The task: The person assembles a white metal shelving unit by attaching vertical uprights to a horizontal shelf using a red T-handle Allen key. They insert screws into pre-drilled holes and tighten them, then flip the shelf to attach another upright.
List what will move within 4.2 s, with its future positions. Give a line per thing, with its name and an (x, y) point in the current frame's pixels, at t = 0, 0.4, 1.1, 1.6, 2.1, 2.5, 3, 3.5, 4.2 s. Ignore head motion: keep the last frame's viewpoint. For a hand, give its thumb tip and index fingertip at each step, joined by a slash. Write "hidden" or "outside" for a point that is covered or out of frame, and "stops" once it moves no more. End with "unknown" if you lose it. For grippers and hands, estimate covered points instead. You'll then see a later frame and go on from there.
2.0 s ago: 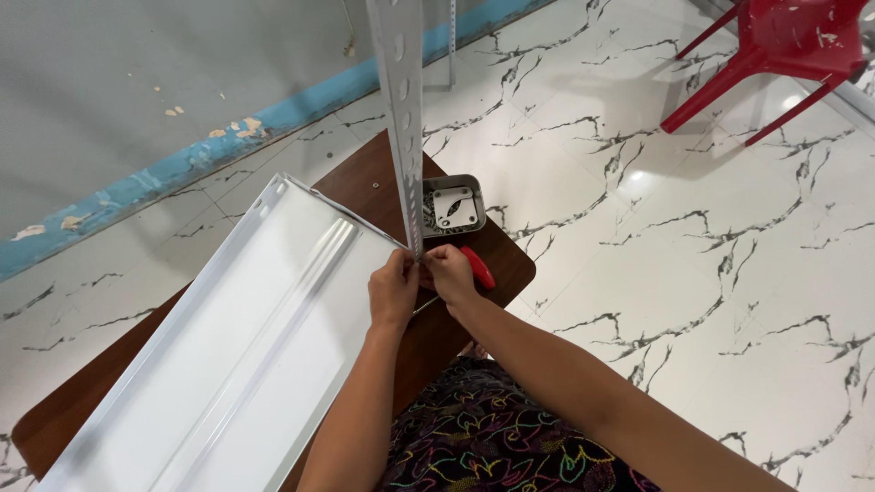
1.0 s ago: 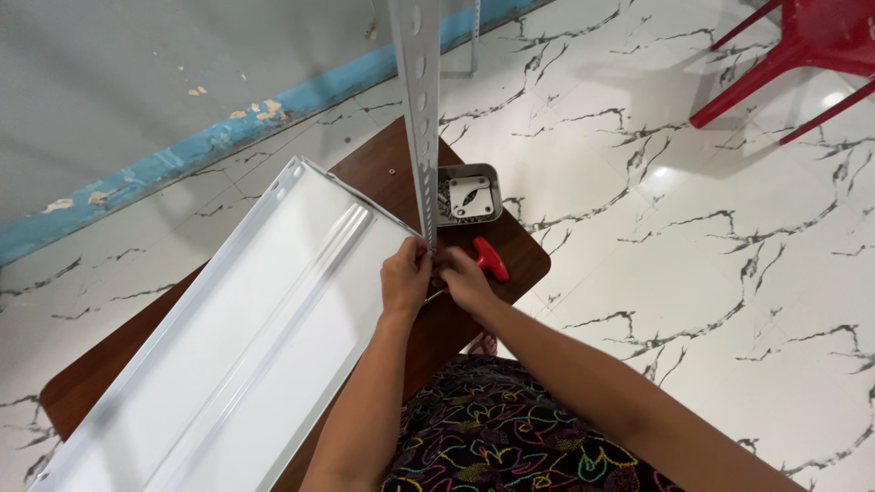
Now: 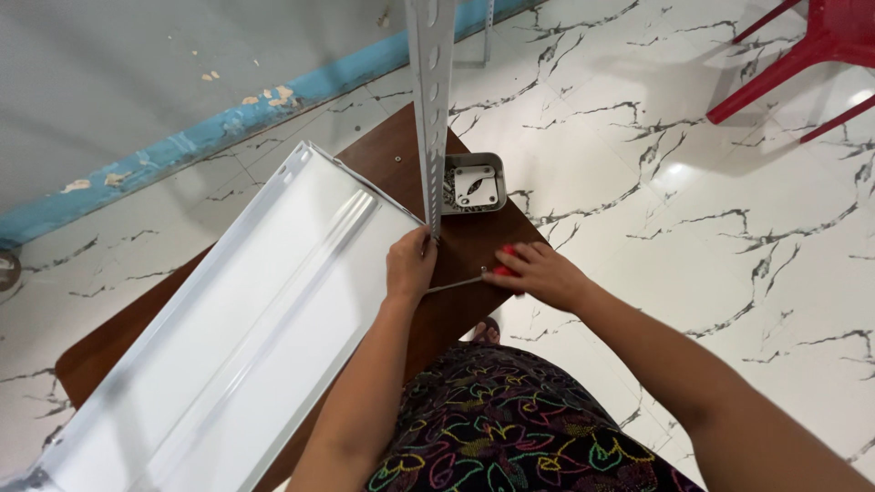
red T-handle wrench: (484, 277) (520, 286) (507, 284) (501, 283) (503, 273) (500, 272) (499, 269) (501, 267) (508, 273)
perforated white metal upright: (432, 116) (425, 118) (413, 124) (420, 123) (476, 115) (470, 114) (387, 110) (386, 107) (413, 111)
white metal shelf panel: (252, 332) (249, 342) (257, 338) (253, 342) (231, 333) (233, 328) (249, 328) (256, 324) (262, 325)
left hand: (432, 241)/(432, 228) (429, 242)/(431, 230) (432, 243)/(432, 235) (429, 239)/(428, 229) (429, 236)/(430, 223) (455, 211)/(433, 219) (435, 207)/(428, 214) (435, 211)/(427, 215) (448, 210)/(431, 228)
right hand: (525, 283)/(484, 273) (549, 319)/(540, 308) (535, 310)/(531, 296) (530, 306)/(547, 274) (529, 309)/(542, 276) (525, 306)/(534, 274) (532, 291)/(533, 276) (539, 269)/(535, 261) (524, 307)/(537, 267)

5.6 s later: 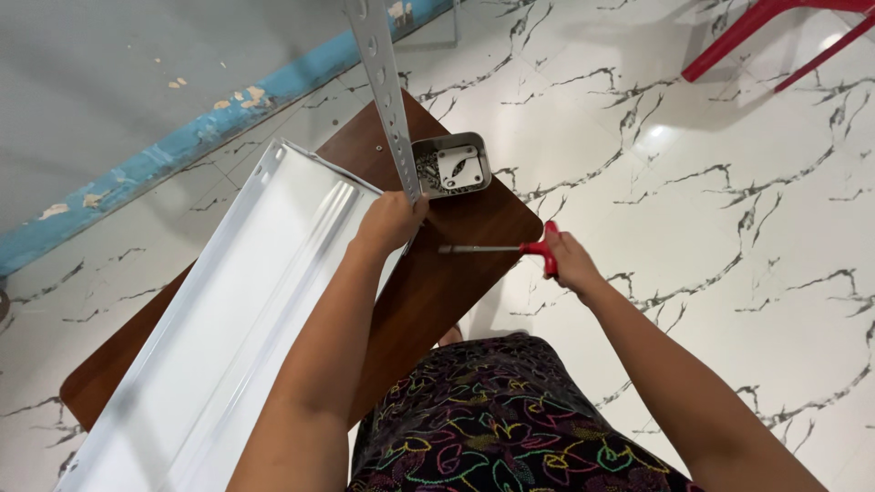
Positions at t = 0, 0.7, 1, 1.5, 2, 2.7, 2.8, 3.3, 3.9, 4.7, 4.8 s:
red T-handle wrench: (515, 249) (461, 263) stops
metal tin of screws and brackets: (450, 167) (450, 167) (450, 167) (450, 167) (450, 167) (450, 167) (450, 167) (450, 167) (452, 156) (370, 132) (338, 165)
perforated white metal upright: (387, 96) (407, 101) (400, 95) (414, 98) (427, 70) (412, 42) (412, 41) (414, 41) (422, 53) (440, 56) (437, 57)
white metal shelf panel: (238, 339) (222, 340) (218, 344) (213, 338) (202, 267) stops
left hand: (426, 195)/(412, 213) (429, 206)/(416, 216) (417, 240)/(407, 231) (407, 250)/(402, 251) (403, 210)/(398, 205) (430, 168)/(429, 165) (431, 168)/(430, 165) (431, 165)/(436, 150) (412, 166)/(412, 156) (335, 155)/(331, 151) (306, 186)/(301, 184)
right hand: (549, 228)/(544, 250) (430, 220)/(440, 165) (397, 200)/(404, 160) (401, 187)/(416, 148) (405, 188)/(414, 153) (394, 189)/(415, 170) (395, 186)/(413, 163) (393, 188)/(412, 165) (397, 192)/(409, 159) stops

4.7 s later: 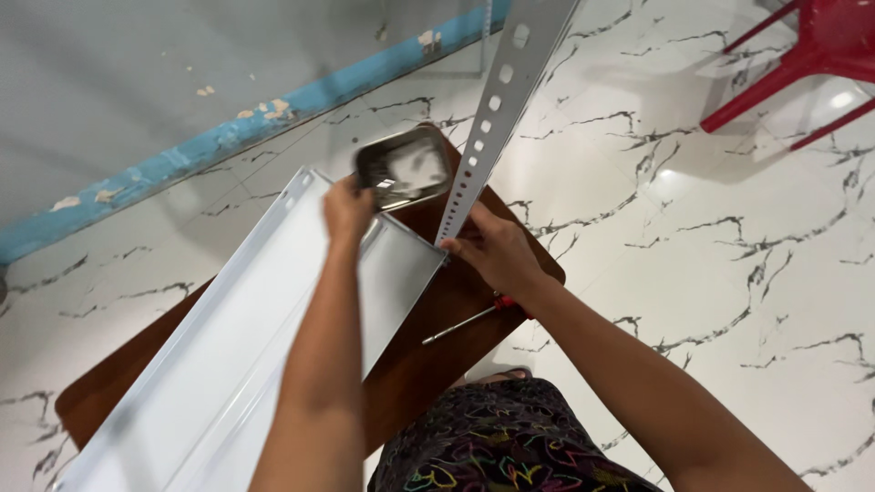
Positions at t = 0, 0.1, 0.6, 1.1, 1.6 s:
metal tin of screws and brackets: (405, 169) (370, 199) (379, 283) stops
perforated white metal upright: (495, 116) (492, 117) (484, 134) (490, 145) (484, 154)
left hand: (368, 190)/(364, 184) (337, 218)/(331, 215) (353, 307)/(334, 299) (399, 279)/(405, 274) (381, 281)/(383, 280)

